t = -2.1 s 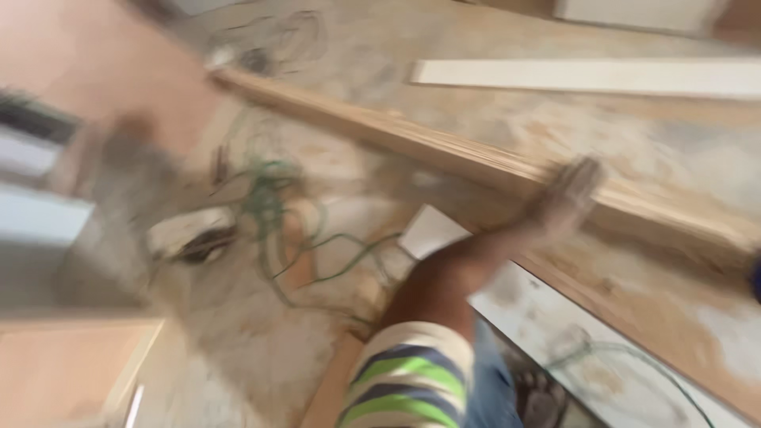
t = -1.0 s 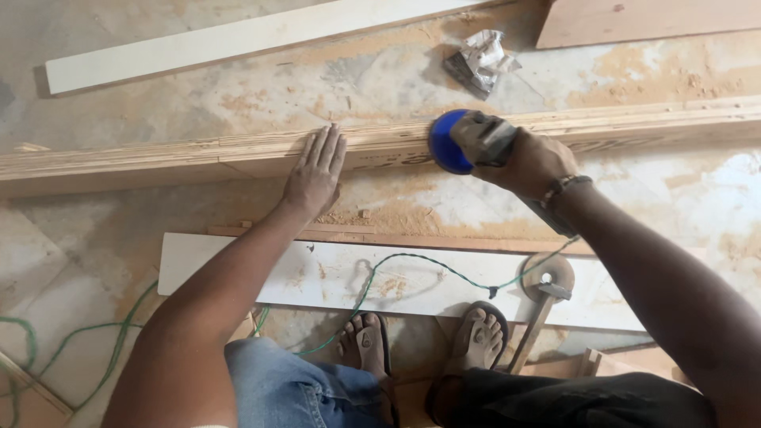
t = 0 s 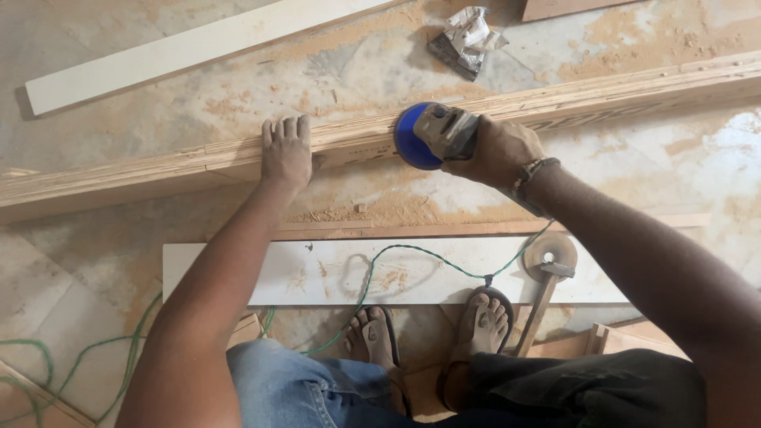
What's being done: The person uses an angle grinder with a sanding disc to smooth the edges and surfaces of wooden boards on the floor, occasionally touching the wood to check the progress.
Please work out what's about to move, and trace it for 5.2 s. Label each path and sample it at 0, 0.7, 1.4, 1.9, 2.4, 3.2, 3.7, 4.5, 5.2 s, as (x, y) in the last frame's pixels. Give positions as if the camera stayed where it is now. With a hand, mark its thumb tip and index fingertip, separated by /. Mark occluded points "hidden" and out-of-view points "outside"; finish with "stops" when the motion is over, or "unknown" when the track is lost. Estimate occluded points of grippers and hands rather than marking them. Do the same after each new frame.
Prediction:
angle grinder with blue sanding disc: (452, 134) (466, 129) (602, 126) (568, 132) (558, 164) (555, 143) (535, 130) (486, 128) (564, 138)
left hand: (313, 147)/(302, 108) (338, 156)/(318, 110) (420, 173)/(417, 119) (413, 155)/(437, 112) (355, 189)/(351, 146) (364, 184)/(351, 132) (357, 171)/(358, 123) (333, 163)/(332, 121) (330, 173)/(317, 121)
right hand: (449, 169)/(471, 143) (458, 161)/(485, 139) (580, 154)/(610, 140) (549, 157)/(564, 136) (551, 191)/(573, 171) (535, 157)/(538, 139) (517, 157)/(520, 122) (476, 160)/(496, 136) (546, 169)/(571, 152)

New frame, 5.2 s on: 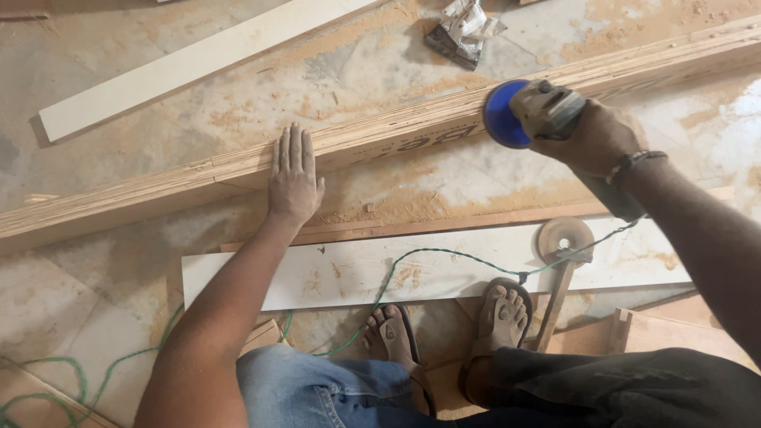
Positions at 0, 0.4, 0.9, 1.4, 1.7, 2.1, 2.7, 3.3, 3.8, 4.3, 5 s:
angle grinder with blue sanding disc: (549, 115) (446, 124) (538, 111) (430, 130) (438, 139) (579, 118) (696, 120) outside outside (606, 326) (519, 194)
left hand: (323, 179)/(303, 131) (319, 184)/(301, 134) (333, 173)/(309, 125) (324, 193)/(314, 148) (284, 197)/(271, 157) (336, 185)/(326, 138) (519, 217)/(487, 164) outside outside outside/(516, 391) (579, 286)/(491, 235)
right hand: (535, 149)/(559, 127) (445, 156)/(467, 129) (524, 141)/(539, 117) (425, 166)/(443, 130) (436, 173)/(448, 144) (560, 146)/(586, 124) (675, 130)/(674, 114) outside/(747, 397) outside (574, 400)/(566, 367) (497, 241)/(509, 231)

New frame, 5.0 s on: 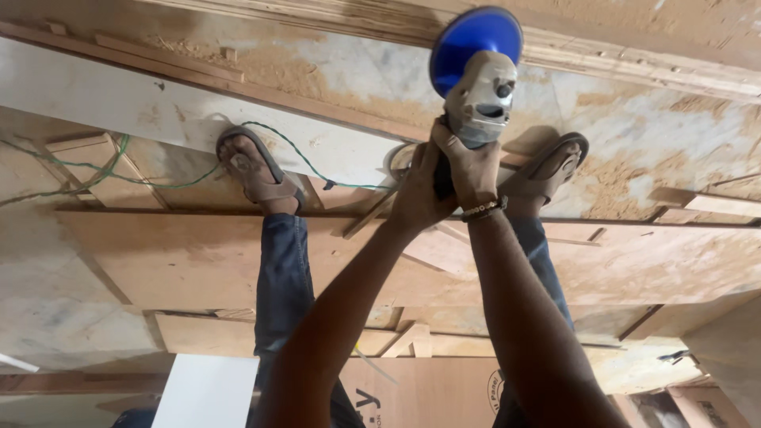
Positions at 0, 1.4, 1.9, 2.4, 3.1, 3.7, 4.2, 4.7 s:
angle grinder with blue sanding disc: (478, 97) (487, 96) (434, 93) (462, 85) (470, 86) (428, 85) (430, 78) (411, 79)
left hand: (467, 191)/(435, 123) (469, 202)/(443, 104) (443, 178)/(396, 102) (464, 173)/(420, 100) (470, 171)/(430, 97) (440, 170)/(394, 102) (440, 163)/(395, 98) (427, 158)/(383, 104)
right hand: (436, 130)/(448, 119) (441, 153)/(449, 114) (403, 146)/(414, 118) (428, 137)/(436, 114) (436, 135)/(445, 113) (401, 140)/(414, 113) (403, 132)/(413, 107) (386, 133)/(398, 108)

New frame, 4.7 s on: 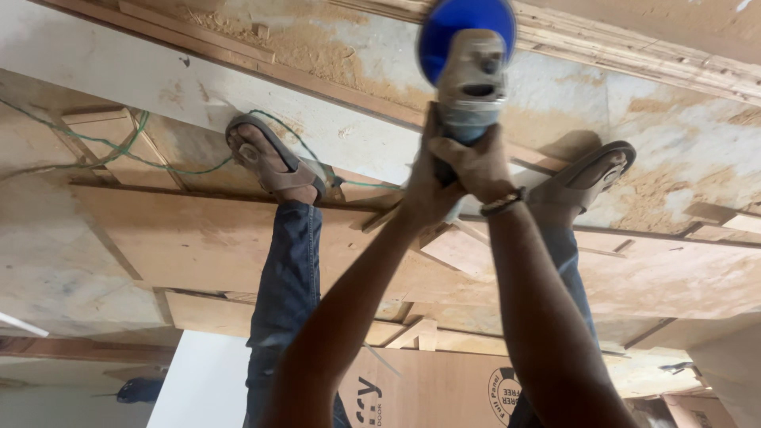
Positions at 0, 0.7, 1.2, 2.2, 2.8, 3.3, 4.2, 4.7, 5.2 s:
angle grinder with blue sanding disc: (470, 83) (396, 62) (514, 96) (575, 113) (539, 105) (598, 114) (587, 114) (520, 97) (580, 114)
left hand: (477, 174)/(432, 107) (424, 161)/(375, 97) (516, 186)/(473, 113) (559, 202)/(529, 121) (534, 193)/(497, 121) (568, 203)/(547, 119) (563, 201)/(542, 122) (523, 185)/(488, 111) (559, 202)/(535, 121)
right hand: (434, 141)/(447, 111) (376, 130)/(388, 98) (477, 151)/(487, 123) (527, 159)/(536, 134) (501, 158)/(511, 128) (545, 158)/(554, 130) (538, 159)/(550, 129) (484, 150)/(491, 123) (530, 159)/(540, 130)

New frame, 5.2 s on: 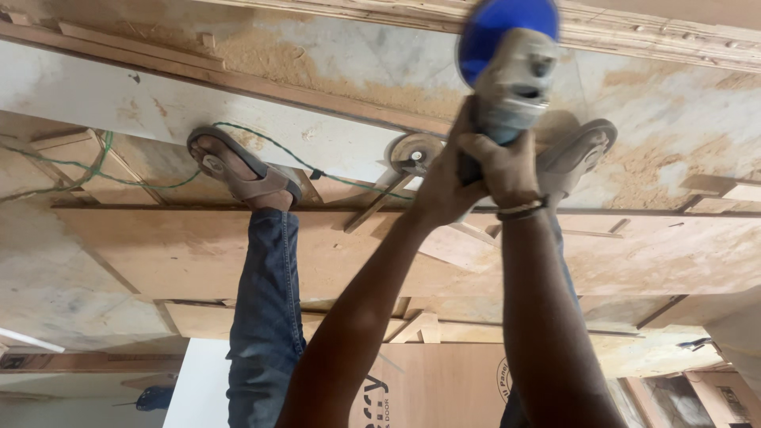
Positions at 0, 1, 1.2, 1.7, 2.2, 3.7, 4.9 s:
angle grinder with blue sanding disc: (511, 86) (456, 90) (505, 93) (419, 79) (475, 85) (510, 106) outside
left hand: (500, 182)/(464, 99) (465, 184)/(416, 110) (498, 188)/(457, 105) (435, 176)/(388, 112) (480, 182)/(442, 108) (498, 204)/(462, 117) (555, 251)/(516, 209)
right hand: (466, 139)/(480, 107) (425, 149)/(437, 119) (463, 143)/(476, 117) (394, 144)/(407, 112) (437, 144)/(455, 116) (466, 155)/(477, 130) outside

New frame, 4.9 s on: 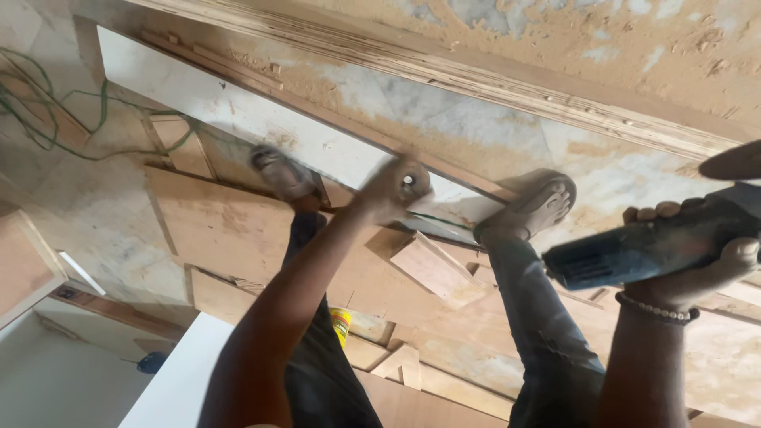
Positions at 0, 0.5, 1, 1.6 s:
angle grinder with blue sanding disc: (690, 232) (613, 225) (529, 190) (454, 158)
left hand: (437, 206)/(428, 179) (405, 80)/(384, 36) (358, 87)/(329, 56) (429, 246)/(417, 201)
right hand: (747, 259)/(685, 218) (638, 247)/(592, 221) (535, 210)/(513, 192) (453, 163)/(433, 160)

